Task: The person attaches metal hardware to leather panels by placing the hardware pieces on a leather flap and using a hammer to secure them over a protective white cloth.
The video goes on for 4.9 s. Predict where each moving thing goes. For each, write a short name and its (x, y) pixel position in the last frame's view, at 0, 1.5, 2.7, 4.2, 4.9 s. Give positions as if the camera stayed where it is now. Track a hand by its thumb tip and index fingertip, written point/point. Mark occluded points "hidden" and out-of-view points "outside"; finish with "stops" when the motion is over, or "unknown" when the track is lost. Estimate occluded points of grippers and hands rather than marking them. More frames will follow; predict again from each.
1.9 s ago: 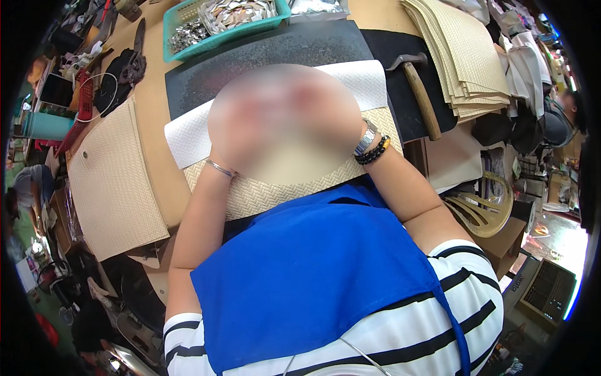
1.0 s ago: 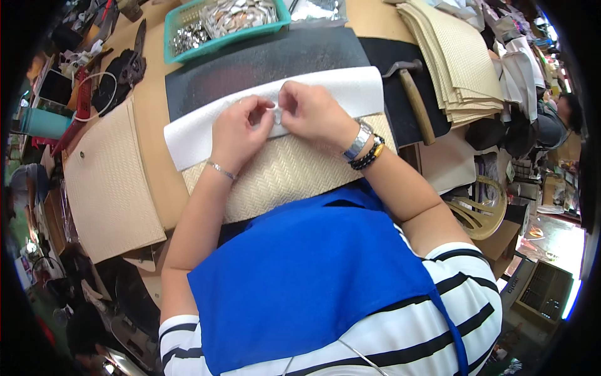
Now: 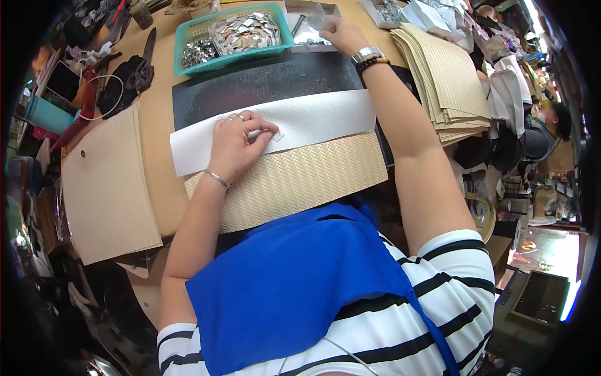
wooden-handled hammer: hidden (402, 110) (333, 139) (313, 124) (404, 111)
small metal washer: (321, 34) (282, 133) (282, 133) (280, 133) hidden
left hand: (270, 135)/(272, 132) (277, 138)/(274, 131) (276, 138)/(273, 133) (284, 150)/(255, 88) (283, 149)/(279, 120)
right hand: (319, 33)/(321, 32) (393, 113)/(402, 100) (339, 175)/(341, 134) (337, 153)/(314, 117) (408, 130)/(412, 108)

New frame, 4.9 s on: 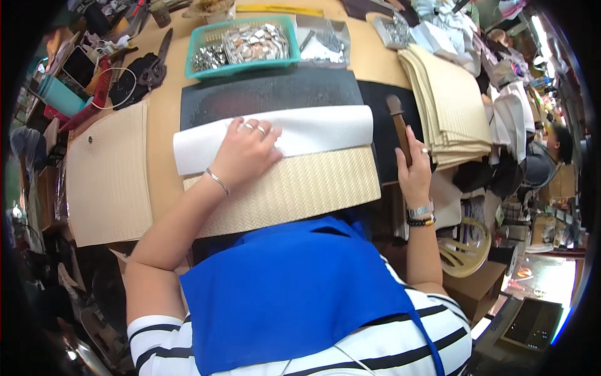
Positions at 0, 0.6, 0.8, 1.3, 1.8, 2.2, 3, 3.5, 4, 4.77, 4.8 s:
cream woven leather panel with white backing: (280, 164) (286, 145) (261, 142) (224, 149) (109, 186) (111, 179) (107, 164) stops
cream woven leather panel with white backing: (453, 99) (453, 99) (453, 99) (453, 99) (453, 99) (453, 99) (454, 101) (306, 142) (264, 143) (276, 142) (276, 142)
round metal snap: hidden (283, 87) (264, 82) (249, 84) (86, 146) (89, 139) stops
left hand: (279, 159)/(277, 131) (154, 107)/(186, 109) (187, 141)/(192, 135) (172, 154)/(168, 142) (96, 192)/(74, 195) (105, 181)/(83, 184) (179, 169)/(166, 144) (217, 154)/(218, 139) (175, 132)/(165, 112) (211, 55)/(209, 54) (212, 55)/(211, 54)
right hand: (403, 148)/(408, 127) (317, 137)/(330, 95) (334, 136)/(343, 102) (340, 129)/(342, 108) (337, 132)/(338, 111) (336, 134)/(339, 113) (432, 99)/(435, 100) (349, 139)/(358, 119) (326, 144)/(329, 121) (305, 142)/(308, 124) (306, 141)/(308, 124)

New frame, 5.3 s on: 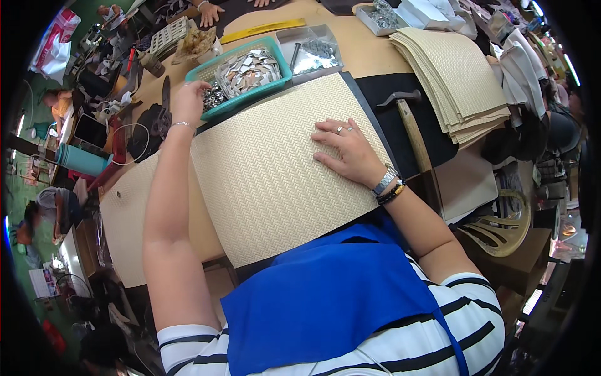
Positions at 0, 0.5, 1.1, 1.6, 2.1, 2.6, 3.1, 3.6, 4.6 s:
cream woven leather panel with white backing: (285, 167) (285, 167) (285, 167) (285, 167) (289, 173) (288, 171) (287, 172) (284, 175) (293, 191)
round metal snap: (206, 89) (284, 159) (293, 161) (285, 152) (271, 107) (265, 106) (262, 111) hidden hidden
left hand: (201, 90)/(206, 86) (279, 159)/(281, 150) (290, 166)/(291, 155) (281, 154)/(284, 148) (257, 116)/(247, 103) (256, 105)/(253, 107) (256, 106)/(253, 108) (258, 123)/(258, 117) (291, 173)/(287, 174)
right hand: (318, 156)/(316, 138) (304, 171)/(295, 152) (299, 166)/(294, 154) (291, 158)/(282, 148) (272, 108)/(269, 101) (270, 111)/(269, 101) (266, 116)/(266, 109) (272, 118)/(271, 113) (256, 78)/(253, 74)

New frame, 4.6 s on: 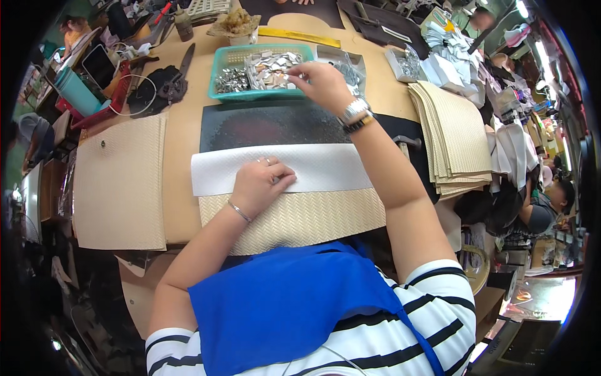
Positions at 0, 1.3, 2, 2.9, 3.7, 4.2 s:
small white backing square: (290, 78) (290, 173) (289, 172) (295, 176) (297, 176) hidden
small metal washer: hidden hidden hidden hidden (340, 81) (292, 177)
left hand: (293, 178)/(288, 178) (283, 176)/(286, 158) (282, 174)/(282, 156) (290, 177)/(288, 174) (291, 178)/(289, 175) (290, 182)/(289, 159)
right hand: (291, 79)/(290, 74) (298, 173)/(294, 169) (296, 173)/(298, 167) (345, 84)/(347, 80) (340, 83)/(339, 81) (298, 175)/(294, 171)

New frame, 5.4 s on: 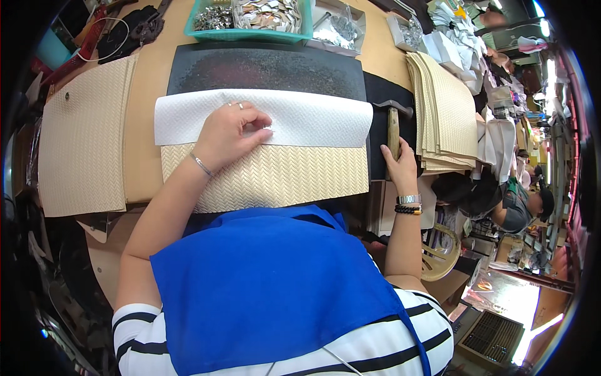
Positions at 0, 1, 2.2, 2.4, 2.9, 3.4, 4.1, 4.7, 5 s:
wooden-handled hammer: (393, 136) (320, 150) (309, 128) (304, 140) (399, 133) (397, 138) stops
cream woven leather panel with white backing: (266, 150) (264, 149) (263, 150) (264, 151) (266, 149) (264, 124) (199, 116) (90, 134) (84, 138)
round metal snap: hidden hidden hidden hidden hidden (270, 52) (205, 46) (73, 95) (70, 94)
left hand: (266, 133)/(266, 125) (262, 130)/(260, 125) (269, 147)/(259, 77) (269, 147)/(257, 77) (256, 132)/(256, 115) (172, 29)/(195, 55) (98, 106)/(97, 93) (82, 155)/(59, 152) (71, 158)/(51, 146)
right hand: (385, 145)/(399, 137) (320, 182)/(328, 142) (323, 168)/(320, 125) (316, 171)/(314, 133) (402, 148)/(411, 133) (280, 96)/(310, 52) (341, 105)/(351, 85) stops

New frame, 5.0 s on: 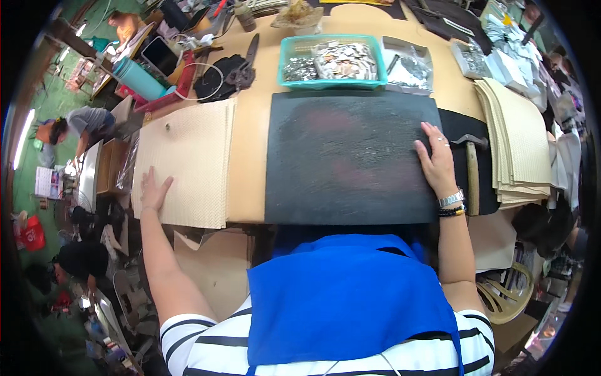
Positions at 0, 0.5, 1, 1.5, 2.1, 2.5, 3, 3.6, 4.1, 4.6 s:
cream woven leather panel with white backing: (520, 137) (520, 134) (410, 169) (351, 163) stops
round metal snap: hidden hidden hidden hidden hidden (296, 73) (358, 101) (360, 107) (365, 105) (360, 105)
left hand: (170, 179)/(148, 166) (256, 174)/(243, 147) (316, 173)/(330, 167) (267, 172)/(259, 149) (283, 70)/(282, 67) (295, 77)/(292, 71) (354, 95)/(356, 93) (358, 103)/(354, 90) (349, 109)/(343, 91) (346, 97)/(349, 98)
right hand: (418, 142)/(424, 123) (492, 143)/(514, 137) (376, 215)/(369, 181) (388, 180)/(393, 157) (389, 178)/(393, 157) (389, 176)/(394, 157) (361, 109)/(362, 97) stops

